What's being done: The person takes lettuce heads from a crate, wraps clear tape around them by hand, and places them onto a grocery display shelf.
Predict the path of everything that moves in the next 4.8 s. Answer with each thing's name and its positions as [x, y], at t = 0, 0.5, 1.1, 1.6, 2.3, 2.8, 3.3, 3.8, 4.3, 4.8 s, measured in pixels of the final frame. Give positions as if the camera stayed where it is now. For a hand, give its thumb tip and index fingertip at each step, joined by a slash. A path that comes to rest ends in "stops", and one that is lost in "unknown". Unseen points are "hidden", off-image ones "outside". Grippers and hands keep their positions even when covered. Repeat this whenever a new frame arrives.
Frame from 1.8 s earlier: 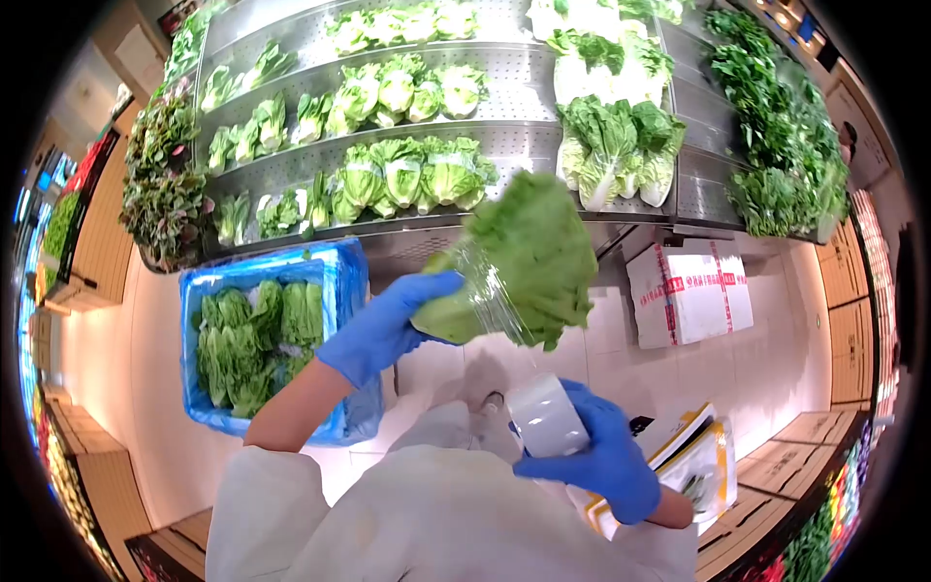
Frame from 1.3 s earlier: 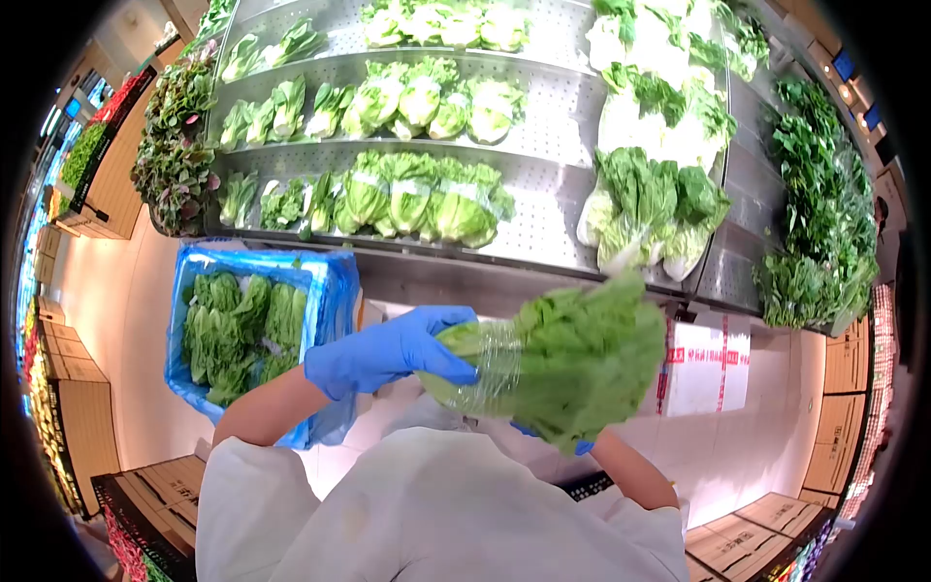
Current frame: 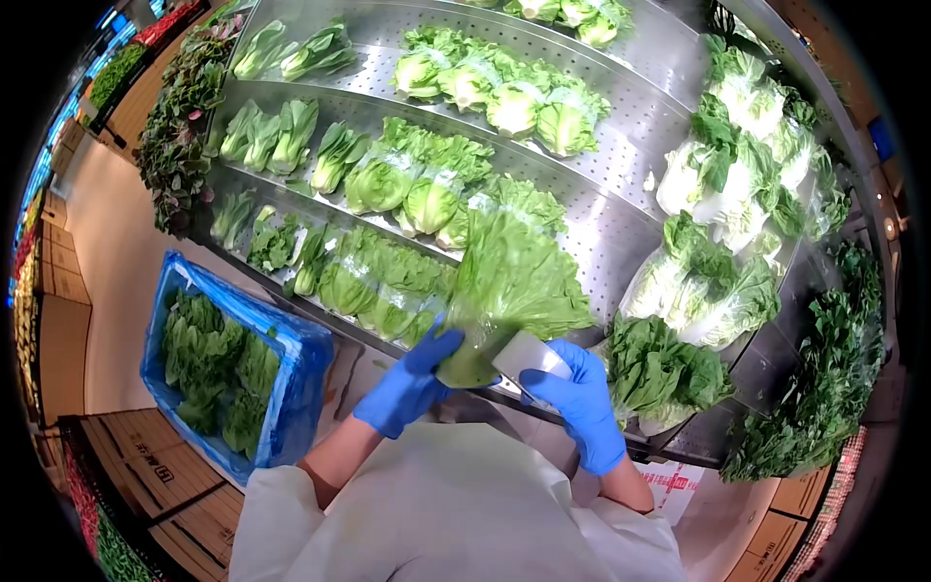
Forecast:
roll of clear tape: [529, 365] [509, 379] [521, 401] [586, 355] [551, 325] [580, 324] [582, 348] [580, 362] [584, 373] [588, 382]
taped lettuce bundle: [505, 298] [477, 332] [453, 356] [393, 228] [455, 204] [651, 26] [664, 84] [639, 144] [623, 130] [645, 133]
left hand: [460, 339]/[477, 319] [453, 351]/[475, 355] [411, 356]/[469, 374] [340, 267]/[409, 244] [453, 230]/[472, 227] [665, 37]/[669, 41] [658, 85]/[657, 76] [646, 160]/[623, 150] [625, 135]/[605, 133] [629, 140]/[639, 113]
right hand: [528, 373]/[527, 353] [493, 395]/[503, 377] [504, 402]/[501, 381] [576, 335]/[572, 334] [560, 302]/[538, 292] [596, 305]/[587, 296] [590, 340]/[594, 325] [591, 349]/[592, 337] [593, 365]/[596, 345] [597, 376]/[599, 358]

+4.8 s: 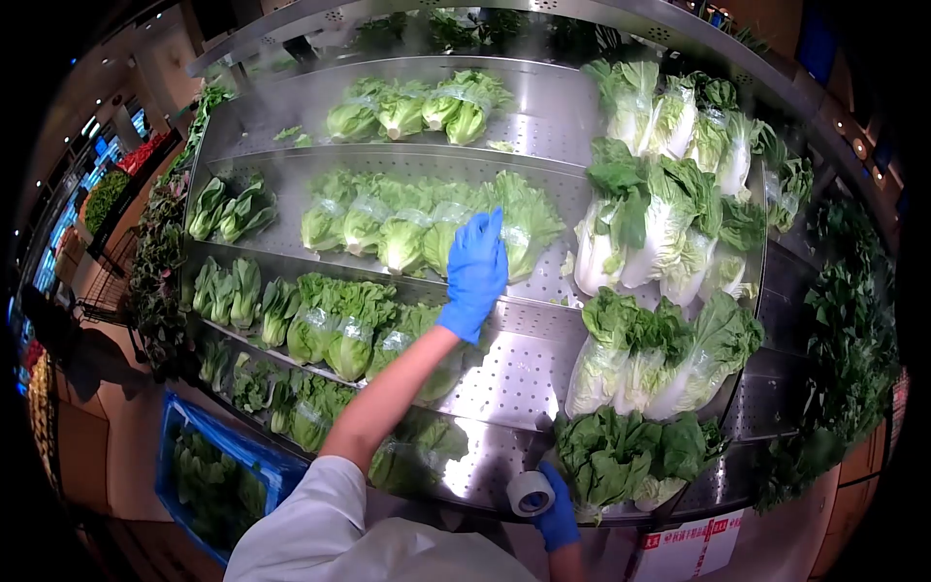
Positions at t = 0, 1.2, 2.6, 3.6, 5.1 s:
roll of clear tape: [529, 493] [323, 513] [229, 530] [35, 341] [162, 454]
large romaine lettuce head: hidden [239, 510] [215, 519] hidden [211, 491]
left hand: [499, 244]/[499, 211] [251, 547]/[247, 541] [196, 510]/[203, 493] [196, 459]/[209, 450] [184, 483]/[192, 467]
right hand: [537, 487]/[541, 466] [311, 490]/[307, 493] [216, 519]/[223, 517] unknown

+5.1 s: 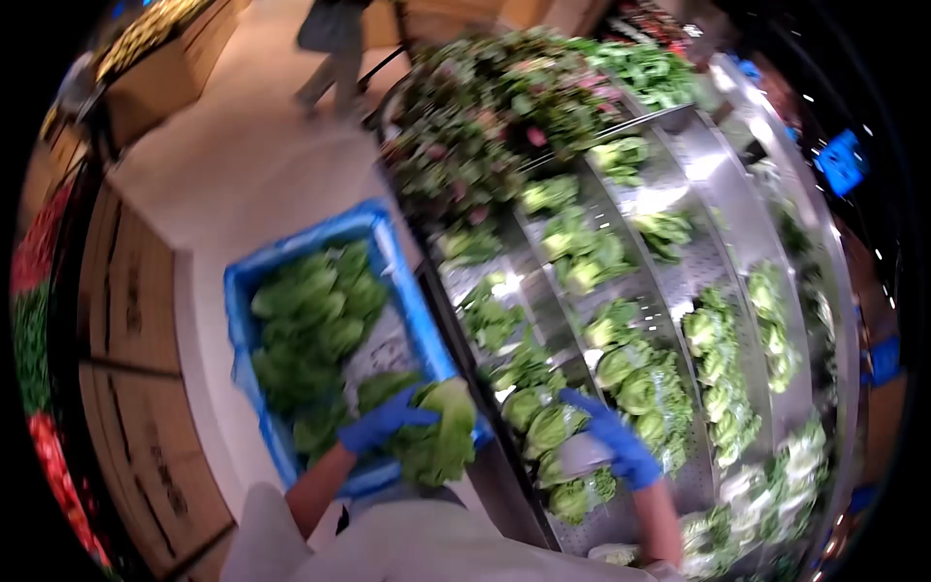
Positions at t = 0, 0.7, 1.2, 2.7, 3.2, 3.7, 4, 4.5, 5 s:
roll of clear tape: [585, 454] [435, 501] [462, 503] [445, 468] [460, 477] [499, 496] [488, 502] [486, 515] [484, 520]
large romaine lettuce head: [438, 431] [411, 468] [449, 465] [417, 446] [443, 454] [488, 466] [476, 476] [472, 489] [468, 494]
small romaine lettuce head: hidden [316, 345] [333, 342] [332, 365] [339, 350] stops
left hand: [436, 417]/[446, 394] [396, 410]/[406, 394] [347, 343]/[346, 323] [347, 361]/[339, 345] [358, 345]/[348, 325] [359, 343]/[352, 317] [397, 388]/[388, 364] [406, 397]/[388, 371] [427, 430]/[425, 399]
right hand: [592, 422]/[572, 396] [435, 478]/[427, 469] [468, 497]/[461, 482] [442, 445]/[430, 433] [467, 449]/[458, 436] [512, 467]/[500, 459] [501, 472]/[491, 464] [498, 491]/[489, 480] [492, 494]/[481, 487]

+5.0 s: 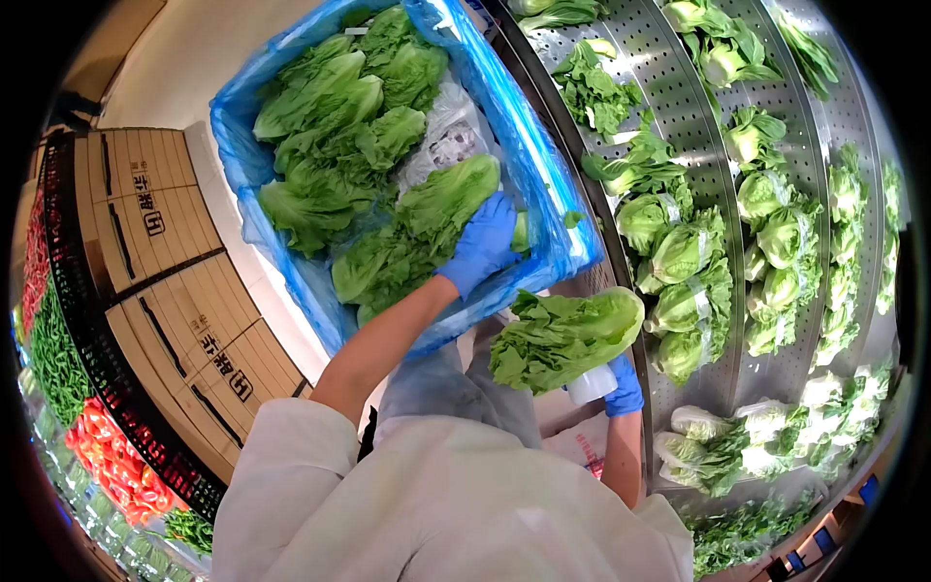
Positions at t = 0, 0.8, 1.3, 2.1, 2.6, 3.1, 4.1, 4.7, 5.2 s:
roll of clear tape: [591, 383] [584, 368] [590, 375] [570, 329] [564, 320] [550, 311] [543, 295] [532, 285] [527, 308]
large romaine lettuce head: [567, 338] [547, 326] [562, 333] [527, 291] [522, 282] [506, 267] [495, 253] [465, 254] [461, 277]
romaine lettuce head: [492, 247] [396, 219] [449, 204] [462, 238] [462, 238] hidden hidden hidden hidden
leafy romaine lettuce head: [310, 211] [310, 211] [310, 211] [310, 211] [302, 196] [416, 186] [406, 158] stops
long romaine lettuce head: [335, 118] [335, 118] [335, 118] [335, 118] [335, 118] [335, 118] [284, 144] [396, 232] [362, 244]
left hand: [518, 248]/[514, 203] [383, 233]/[354, 183] [467, 202]/[464, 146] [354, 264]/[318, 249] [318, 225]/[304, 200] [410, 220]/[415, 194] [252, 129]/[251, 98] [367, 229]/[392, 177] [329, 200]/[366, 193]
right hand: [605, 348]/[588, 332] [592, 344]/[578, 316] [600, 336]/[588, 311] [570, 287]/[552, 274] [561, 282]/[549, 262] [558, 273]/[534, 255] [543, 261]/[531, 233] [517, 264]/[491, 223] [508, 287]/[490, 252]

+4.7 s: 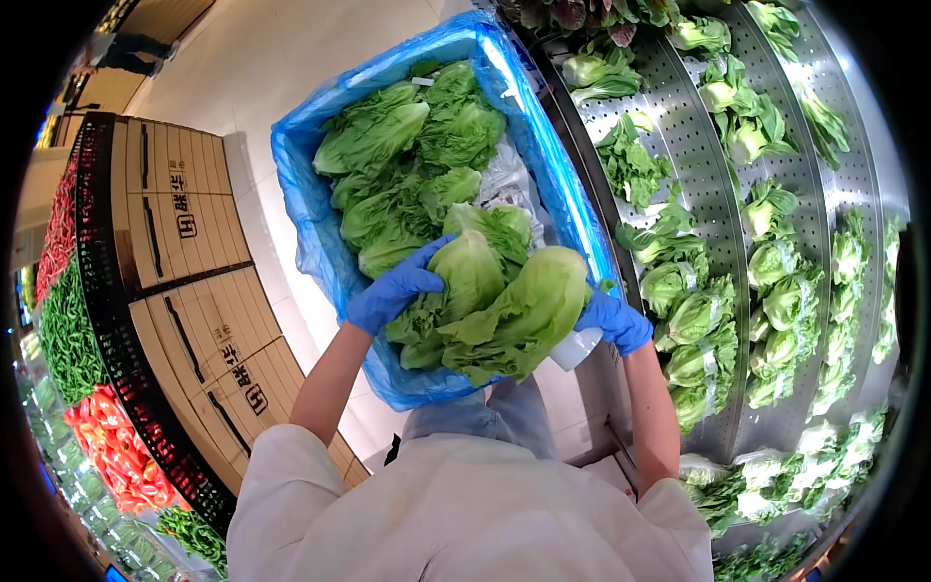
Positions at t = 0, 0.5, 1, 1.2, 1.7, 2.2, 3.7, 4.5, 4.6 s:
roll of clear tape: [575, 346] [567, 364] [553, 362] [561, 365] [561, 354] [567, 362] [771, 460] [783, 444] [781, 450]
large romaine lettuce head: [521, 316] [514, 334] [499, 339] [515, 341] [515, 329] [530, 326] [715, 438] [763, 483] [760, 492]
long romaine lettuce head: [455, 287] [418, 291] [444, 315] [452, 320] [470, 287] [483, 272] [651, 440] [703, 517] [703, 526]
left hand: [444, 288]/[462, 240] [400, 251]/[434, 249] [454, 286]/[478, 266] [445, 277]/[469, 274] [445, 263]/[462, 261] [498, 353]/[471, 247] [713, 426]/[707, 408] [769, 472]/[770, 457] [766, 480]/[771, 463]
right hand: [565, 328]/[544, 290] [554, 346]/[539, 314] [537, 343]/[520, 315] [552, 338]/[536, 312] [560, 320]/[540, 304] [566, 330]/[548, 303] [766, 474]/[771, 462] [776, 460]/[783, 452] [786, 463]/[795, 452]

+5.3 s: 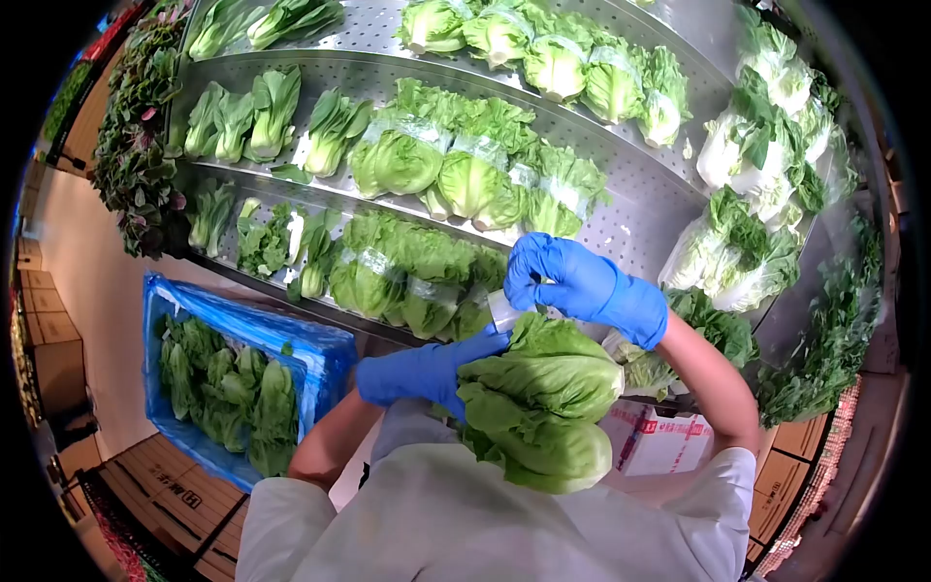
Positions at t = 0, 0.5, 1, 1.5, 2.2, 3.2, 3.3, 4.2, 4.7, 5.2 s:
roll of clear tape: [508, 307] [505, 289] [566, 304] [613, 315] [508, 337] [545, 267] [542, 269] [543, 278] [544, 265] [590, 369]
large romaine lettuce head: [541, 371] [546, 341] [557, 319] [531, 332] [506, 254] [515, 344] [512, 346] [509, 378] [513, 350] [482, 266]
long romaine lettuce head: [538, 441] [546, 417] [524, 377] [490, 277] [452, 236] [496, 442] [493, 445] [477, 479] [494, 452] [417, 220]
left hand: [472, 421]/[508, 337] [481, 387]/[497, 318] [526, 345]/[533, 314] [473, 356]/[479, 316] [477, 312]/[454, 264] [449, 349]/[471, 307] [444, 368]/[471, 305] [418, 352]/[436, 332] [457, 367]/[480, 281] [426, 310]/[426, 276]
right hand: [517, 303]/[519, 295] [561, 291]/[537, 280] [574, 334]/[576, 287] [630, 319]/[624, 309] [514, 362]/[532, 330] [543, 322]/[549, 283] [543, 330]/[546, 289] [528, 310]/[537, 281] [539, 298]/[544, 271] [634, 373]/[624, 359]

